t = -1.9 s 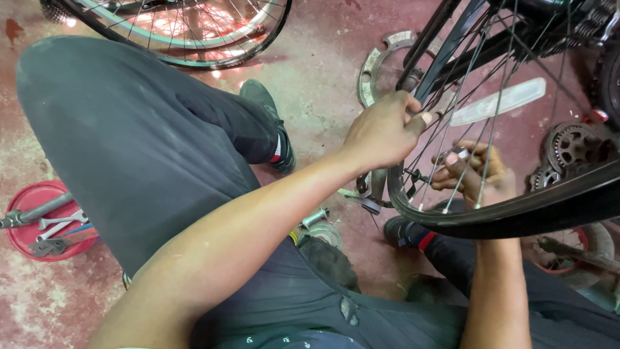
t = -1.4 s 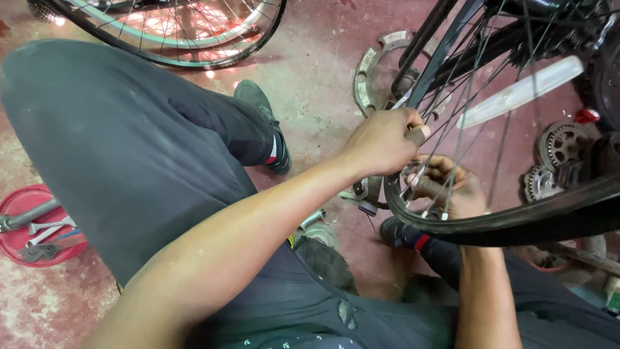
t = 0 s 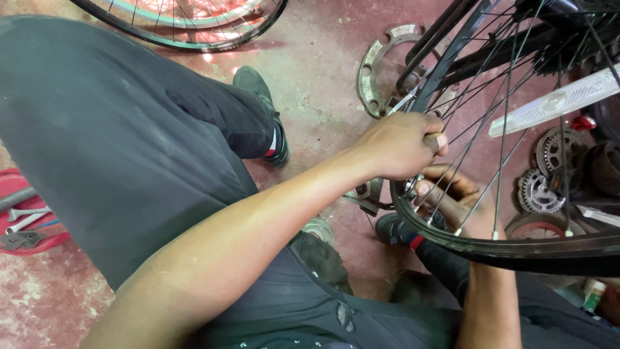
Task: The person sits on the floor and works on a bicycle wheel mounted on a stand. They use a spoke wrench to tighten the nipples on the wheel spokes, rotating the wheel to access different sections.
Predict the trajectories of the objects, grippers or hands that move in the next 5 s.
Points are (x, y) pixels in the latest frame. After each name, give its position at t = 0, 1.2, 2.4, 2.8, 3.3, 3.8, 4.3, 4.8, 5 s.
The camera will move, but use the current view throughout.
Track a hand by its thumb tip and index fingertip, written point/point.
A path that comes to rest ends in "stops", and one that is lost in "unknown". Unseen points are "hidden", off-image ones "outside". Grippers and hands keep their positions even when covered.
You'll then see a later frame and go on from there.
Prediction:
small round metal spoke wrench: (416, 186) (431, 179) (421, 180) (414, 184) (436, 173) stops
left hand: (438, 141)/(436, 156) (449, 136)/(429, 119) (448, 151)/(438, 133) (449, 150)/(435, 137) (434, 139)/(434, 138) (415, 139)/(427, 126) (430, 139)/(427, 146) (490, 112)/(465, 144) (482, 114)/(451, 140)
right hand: (423, 185)/(423, 174) (433, 179)/(436, 167) (411, 184)/(423, 172) (415, 191)/(424, 175) (446, 172)/(450, 159) (442, 170)/(443, 158) (442, 164)/(446, 158) (443, 168)/(442, 160) (443, 169)/(441, 160)

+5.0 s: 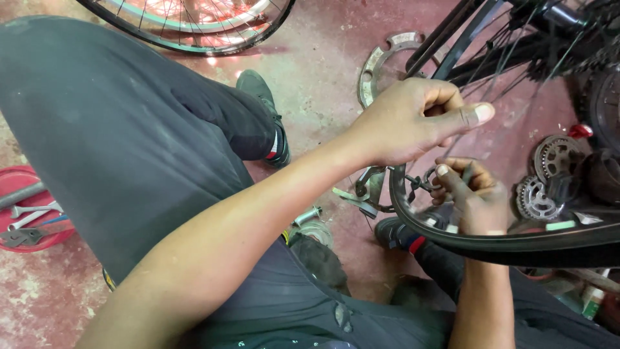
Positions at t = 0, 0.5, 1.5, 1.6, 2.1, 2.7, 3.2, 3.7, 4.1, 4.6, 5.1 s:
black spoked bicycle wheel with white reflector: (521, 124) (522, 124) (521, 128) (521, 127) (546, 124) (600, 154) (592, 153) (588, 153) (581, 155) (574, 157) (568, 157)
small round metal spoke wrench: (434, 178) (432, 180) (431, 180) (431, 180) (433, 180) (440, 181) (445, 184) stops
left hand: (484, 115)/(453, 141) (480, 119)/(450, 139) (475, 127)/(451, 141) (474, 121)/(450, 136) (496, 125)/(481, 144) (499, 117)/(486, 134) (467, 126)/(462, 140) (457, 131)/(455, 142) (453, 136)/(452, 146) (452, 139)/(451, 148) (451, 141)/(447, 148)
right hand: (444, 172)/(443, 163) (441, 172)/(439, 165) (438, 174)/(437, 167) (438, 174)/(436, 168) (444, 167)/(452, 167) (450, 172)/(449, 166) (455, 177)/(455, 169) (452, 181)/(452, 172) (451, 181)/(453, 173) stops

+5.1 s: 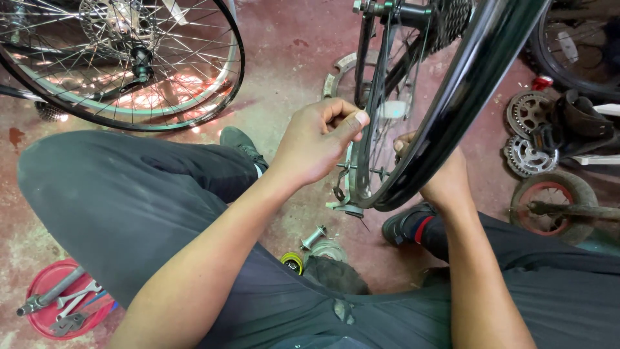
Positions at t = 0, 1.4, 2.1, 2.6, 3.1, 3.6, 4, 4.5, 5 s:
black spoked bicycle wheel with white reflector: (446, 97) (450, 91) (440, 89) (441, 93) (441, 91) (443, 92) (444, 89) (441, 83) (442, 80)
small round metal spoke wrench: (399, 158) (412, 149) (388, 163) (445, 159) (428, 158) (424, 164) (422, 166) (419, 163) (414, 165)
left hand: (358, 119)/(362, 126) (384, 115)/(369, 103) (359, 129)/(361, 128) (342, 163)/(350, 161) (343, 167)/(346, 164) (343, 171)/(343, 165) (354, 171)/(352, 164) (353, 164)/(353, 158) (349, 163)/(351, 161)
right hand: (402, 153)/(404, 144) (412, 136)/(411, 134) (385, 154)/(385, 157) (455, 136)/(437, 147) (429, 125)/(424, 134) (416, 130)/(412, 141) (416, 131)/(411, 142) (412, 131)/(410, 140) (408, 136)/(404, 140)

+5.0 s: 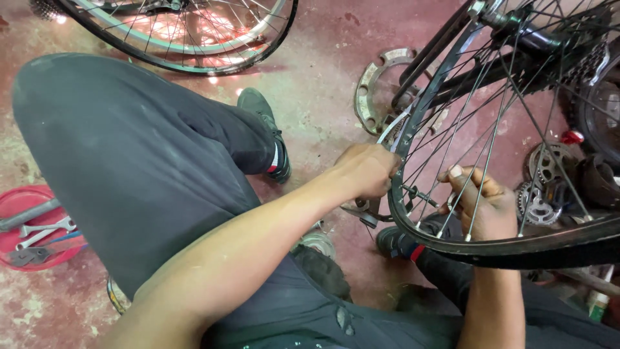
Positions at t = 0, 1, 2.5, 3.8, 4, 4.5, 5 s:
black spoked bicycle wheel with white reflector: (513, 128) (513, 132) (524, 149) (512, 142) (518, 144) (540, 150) (517, 145)
small round metal spoke wrench: (453, 203) (449, 204) (437, 186) (434, 194) stops
left hand: (382, 177)/(383, 176) (381, 181)/(382, 178) (434, 122)/(421, 134) (387, 154)/(361, 162) (411, 135)/(397, 142) (464, 122)/(457, 168) (367, 162)/(360, 158)
right hand: (458, 172)/(451, 174) (449, 173)/(444, 180) (445, 183)/(444, 170) (437, 177)/(437, 178) (436, 178)/(436, 178) stops

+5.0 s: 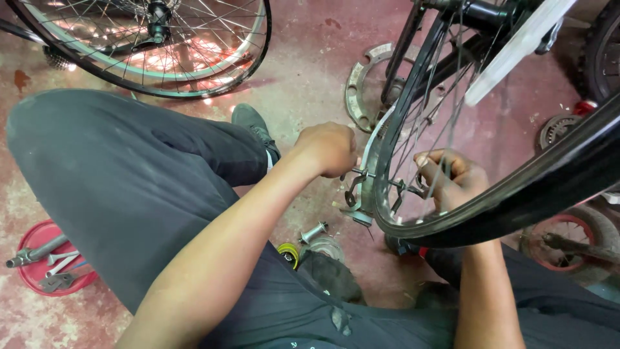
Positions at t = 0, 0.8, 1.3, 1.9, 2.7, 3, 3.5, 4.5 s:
black spoked bicycle wheel with white reflector: (499, 114) (495, 112) (494, 113) (494, 112) (494, 112) (483, 111) (467, 113) (479, 112)
left hand: (353, 155)/(349, 153) (368, 136)/(365, 137) (373, 136)/(372, 136) (379, 134)/(377, 136) (400, 141)/(399, 137) (419, 138)/(410, 139) (424, 125)/(437, 129) (415, 132)/(405, 142)

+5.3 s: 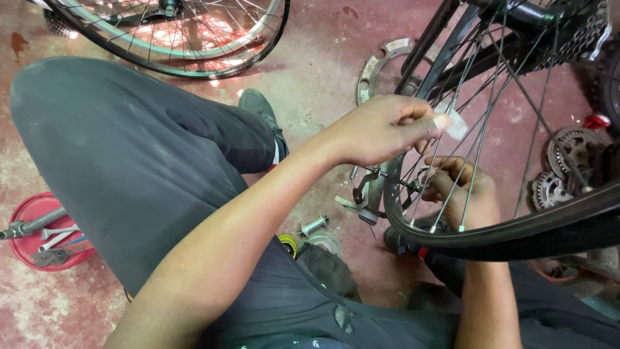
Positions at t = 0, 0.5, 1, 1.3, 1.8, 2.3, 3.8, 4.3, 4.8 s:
small round metal spoke wrench: (425, 177) (409, 186) (410, 189) (409, 187) (407, 189) (410, 185) (419, 176) (410, 186) (406, 186)
left hand: (437, 118)/(432, 139) (416, 161)/(426, 156) (425, 169)/(430, 165) (428, 170)/(430, 166) (429, 169)/(427, 166) (429, 169)/(429, 161) (409, 153)/(415, 149) (412, 151)/(416, 160) (412, 153)/(415, 161)
right hand: (432, 173)/(429, 166) (420, 181)/(419, 172) (420, 186)/(423, 177) (415, 190)/(421, 180) (404, 189)/(419, 194) (399, 188)/(410, 197) (424, 177)/(430, 162) (415, 185)/(420, 173) (402, 195)/(410, 176)

